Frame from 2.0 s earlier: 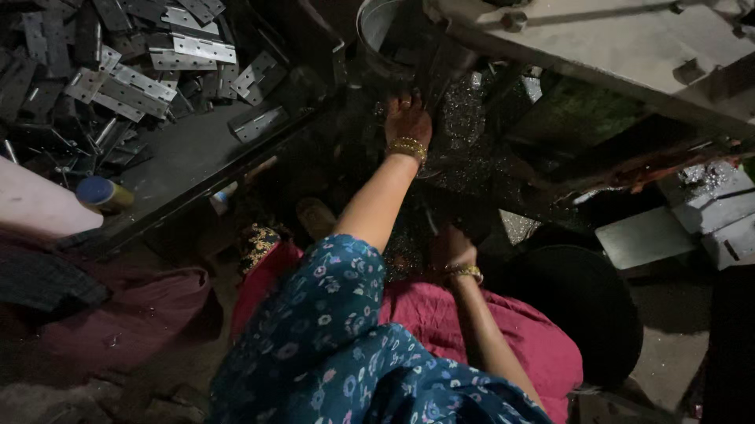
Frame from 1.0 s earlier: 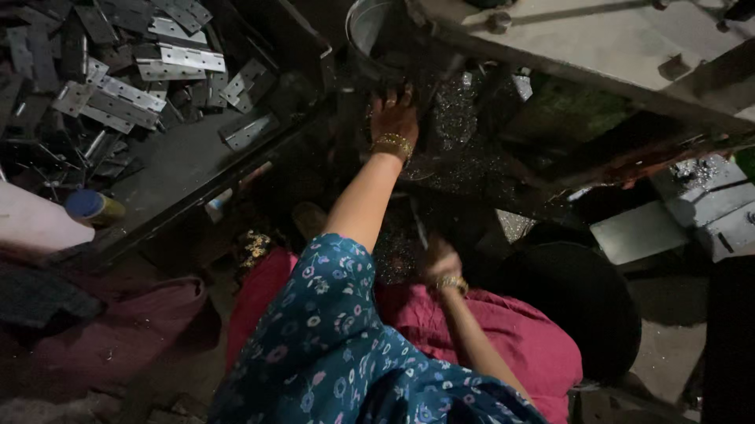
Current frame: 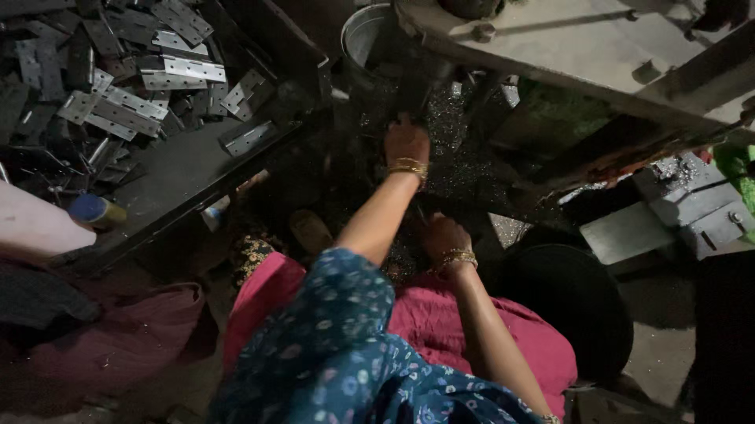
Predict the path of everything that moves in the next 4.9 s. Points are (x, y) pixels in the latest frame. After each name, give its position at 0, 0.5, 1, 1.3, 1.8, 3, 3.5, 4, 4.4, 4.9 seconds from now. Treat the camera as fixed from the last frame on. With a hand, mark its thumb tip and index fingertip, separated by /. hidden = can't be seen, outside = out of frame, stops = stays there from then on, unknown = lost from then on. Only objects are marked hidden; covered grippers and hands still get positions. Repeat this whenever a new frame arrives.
bent metal lever handle: (421, 213) (419, 232) (415, 233) (415, 229) (419, 223) (415, 233) (418, 237) (418, 234) (417, 236) (415, 240)
steel hinge: (409, 106) (407, 112) (405, 121) (403, 117) (401, 114) (400, 110) (404, 100) (403, 96) stops
left hand: (420, 128)/(416, 129) (417, 137)/(410, 108) (408, 146)/(407, 114) (403, 136)/(403, 119) (403, 140)/(405, 121) (403, 133)/(405, 115) (411, 126)/(408, 110) (409, 118)/(406, 98) (413, 118)/(408, 104) (411, 119)/(411, 105)
right hand: (427, 226)/(434, 228) (410, 242)/(419, 240) (410, 243)/(423, 234) (409, 240)/(421, 237) (416, 231)/(426, 238) (408, 246)/(423, 245) (412, 244)/(425, 243) (411, 242)/(421, 241) (412, 252)/(421, 250) (411, 250)/(419, 239)

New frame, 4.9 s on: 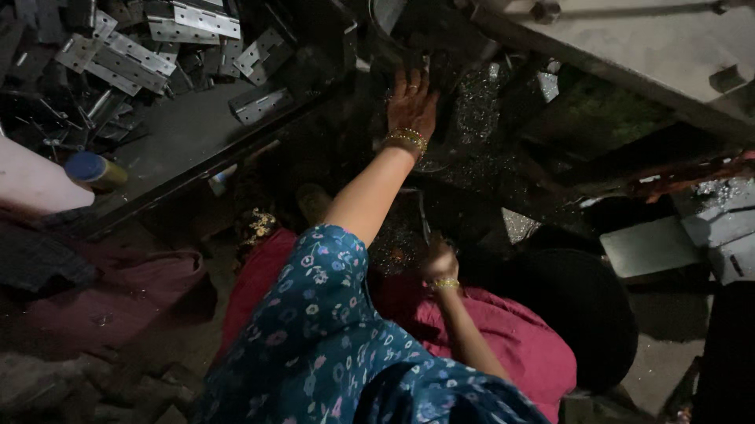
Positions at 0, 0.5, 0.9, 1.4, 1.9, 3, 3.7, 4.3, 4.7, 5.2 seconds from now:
bent metal lever handle: (425, 227) (445, 207) (447, 213) (435, 210) (424, 225) (428, 221) (429, 220) (434, 196) (436, 199) (434, 204)
steel hinge: (428, 71) (327, 71) hidden hidden hidden hidden hidden hidden hidden hidden
steel hinge: (263, 57) (263, 57) (247, 63) (430, 117) (430, 91) (432, 89) (438, 77) (427, 115) (442, 87) (422, 105)
left hand: (437, 99)/(439, 83) (326, 66)/(321, 65) (249, 59)/(240, 36) (432, 152)/(434, 141) (431, 130)/(426, 106) (429, 114)/(431, 95) (436, 98)/(440, 79) (418, 155)/(419, 125) (454, 106)/(454, 90) (423, 135)/(409, 115)
right hand: (420, 237)/(429, 227) (442, 222)/(458, 229) (445, 222)/(456, 224) (434, 224)/(445, 219) (423, 241)/(431, 236) (420, 224)/(431, 221) (425, 233)/(428, 216) (442, 207)/(445, 213) (445, 211)/(447, 214) (442, 218)/(444, 223)

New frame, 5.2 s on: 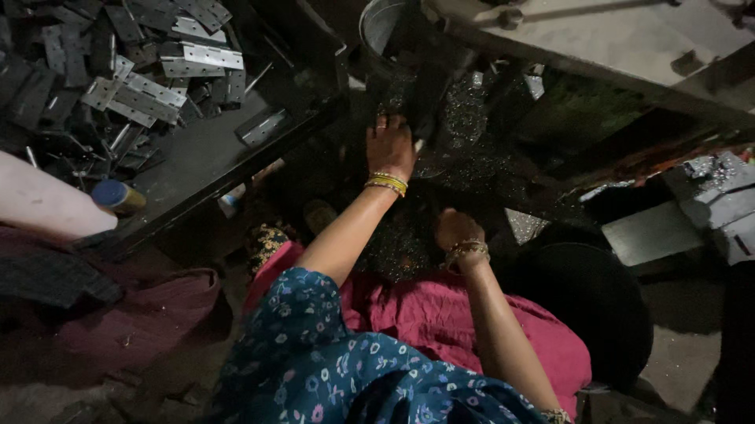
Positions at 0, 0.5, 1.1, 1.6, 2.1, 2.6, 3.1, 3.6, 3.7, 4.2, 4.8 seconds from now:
steel hinge: (415, 115) (421, 121) (420, 106) (425, 95) (420, 100) (427, 91) hidden hidden hidden hidden hidden
steel hinge: (262, 127) (262, 127) (262, 127) (262, 127) (262, 127) (262, 127) (262, 127) (262, 127) (262, 127) (262, 123) (421, 120)
left hand: (419, 143)/(404, 126) (426, 155)/(421, 131) (419, 129)/(424, 102) (423, 109)/(425, 97) (417, 118)/(421, 103) (423, 105)/(423, 88) (390, 118)/(398, 98) (274, 120)/(239, 79) (274, 124)/(245, 80) (254, 121)/(230, 113) (424, 154)/(416, 129)
right hand: (444, 222)/(447, 227) (441, 226)/(442, 227) (427, 234)/(440, 231) (426, 237)/(440, 228) (426, 231)/(439, 230) (425, 237)/(434, 234) (422, 238)/(434, 236) (438, 226)/(450, 232) (436, 231)/(450, 232) (431, 228)/(443, 230) (432, 226)/(441, 221)

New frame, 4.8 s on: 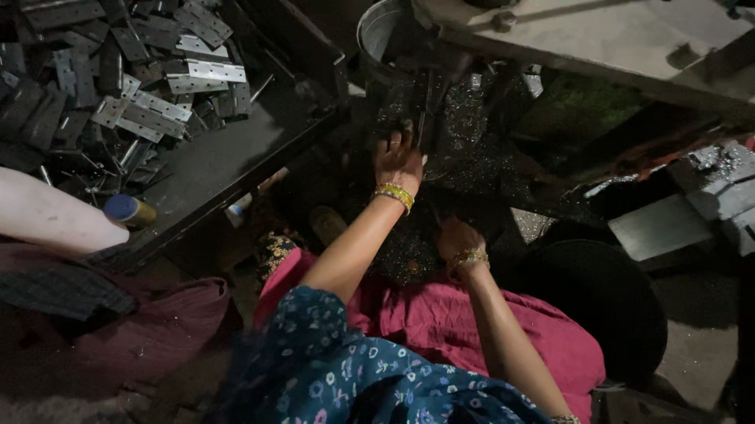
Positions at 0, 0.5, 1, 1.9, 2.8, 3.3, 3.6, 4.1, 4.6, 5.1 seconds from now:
bent metal lever handle: (436, 216) (433, 232) (436, 228) (435, 230) (434, 231) (433, 229) (434, 232) (432, 228) (433, 211) (434, 214)
steel hinge: (421, 124) (419, 118) (422, 102) (425, 94) (423, 91) (423, 83) (422, 79) (423, 78) (420, 137) (425, 111)
left hand: (426, 157)/(417, 133) (420, 146)/(421, 120) (420, 122)/(424, 103) (425, 111)/(425, 92) (427, 109)/(424, 100) (426, 104)/(426, 89) (425, 100)/(425, 79) (427, 97)/(427, 84) (410, 174)/(413, 141) (431, 138)/(419, 140)
right hand: (437, 229)/(446, 223) (433, 252)/(440, 248) (426, 243)/(433, 243) (429, 239)/(444, 242) (428, 239)/(436, 240) (428, 242)/(441, 240) (426, 247)/(441, 242) (428, 246)/(440, 244) (433, 224)/(445, 226) (429, 224)/(438, 224)

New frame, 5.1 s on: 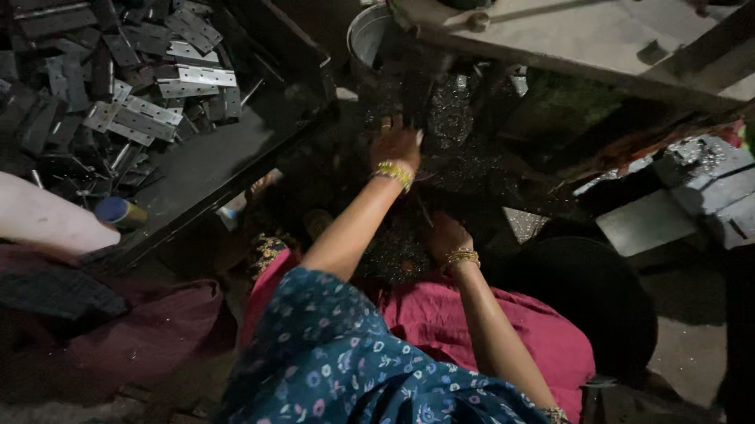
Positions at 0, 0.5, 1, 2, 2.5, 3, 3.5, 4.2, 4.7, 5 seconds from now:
bent metal lever handle: (426, 214) (425, 230) (424, 225) (425, 229) (424, 231) (426, 231) (422, 227) (439, 179) (449, 184) (447, 186)
steel hinge: (412, 112) (411, 119) (410, 120) (411, 113) (409, 106) (414, 101) (410, 93) hidden hidden hidden
left hand: (420, 139)/(409, 141) (415, 137)/(406, 114) (402, 146)/(396, 133) (411, 141)/(407, 139) (403, 140)/(409, 112) (418, 102)/(415, 91) (413, 120)/(411, 102) (269, 82)/(260, 64) (288, 65)/(289, 44) (289, 80)/(286, 73)
right hand: (421, 224)/(430, 224) (422, 240)/(434, 239) (421, 241)/(428, 227) (418, 241)/(430, 239) (415, 238)/(429, 239) (417, 241)/(426, 244) (418, 244)/(428, 239) (453, 163)/(457, 161) (464, 177)/(470, 177) (467, 179)/(470, 183)

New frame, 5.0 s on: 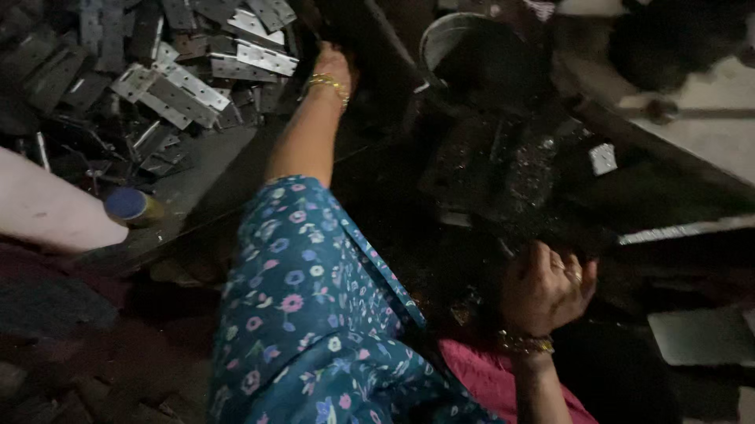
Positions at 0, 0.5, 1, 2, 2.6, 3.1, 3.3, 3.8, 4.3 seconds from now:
bent metal lever handle: (505, 247) (491, 247) (492, 254) (462, 261) (449, 277) (451, 278) (454, 264) (456, 257) (442, 272)
steel hinge: hidden hidden hidden (468, 159) (469, 160) (476, 151) (475, 144) (480, 135) (480, 128)
left hand: (348, 74)/(345, 65) (269, 140)/(288, 128) (336, 99)/(328, 86) (462, 177)/(469, 160) (466, 183)/(455, 161) (476, 168)/(474, 138) (461, 168)/(459, 159) (467, 158)/(472, 141) (472, 147)/(478, 123)
right hand: (531, 247)/(532, 252) (505, 253)/(507, 251) (506, 257)/(507, 260) (456, 288)/(479, 270) (437, 291)/(458, 283) (449, 286)/(458, 283) (438, 288)/(473, 272) (452, 280)/(467, 276) (444, 291)/(460, 274)

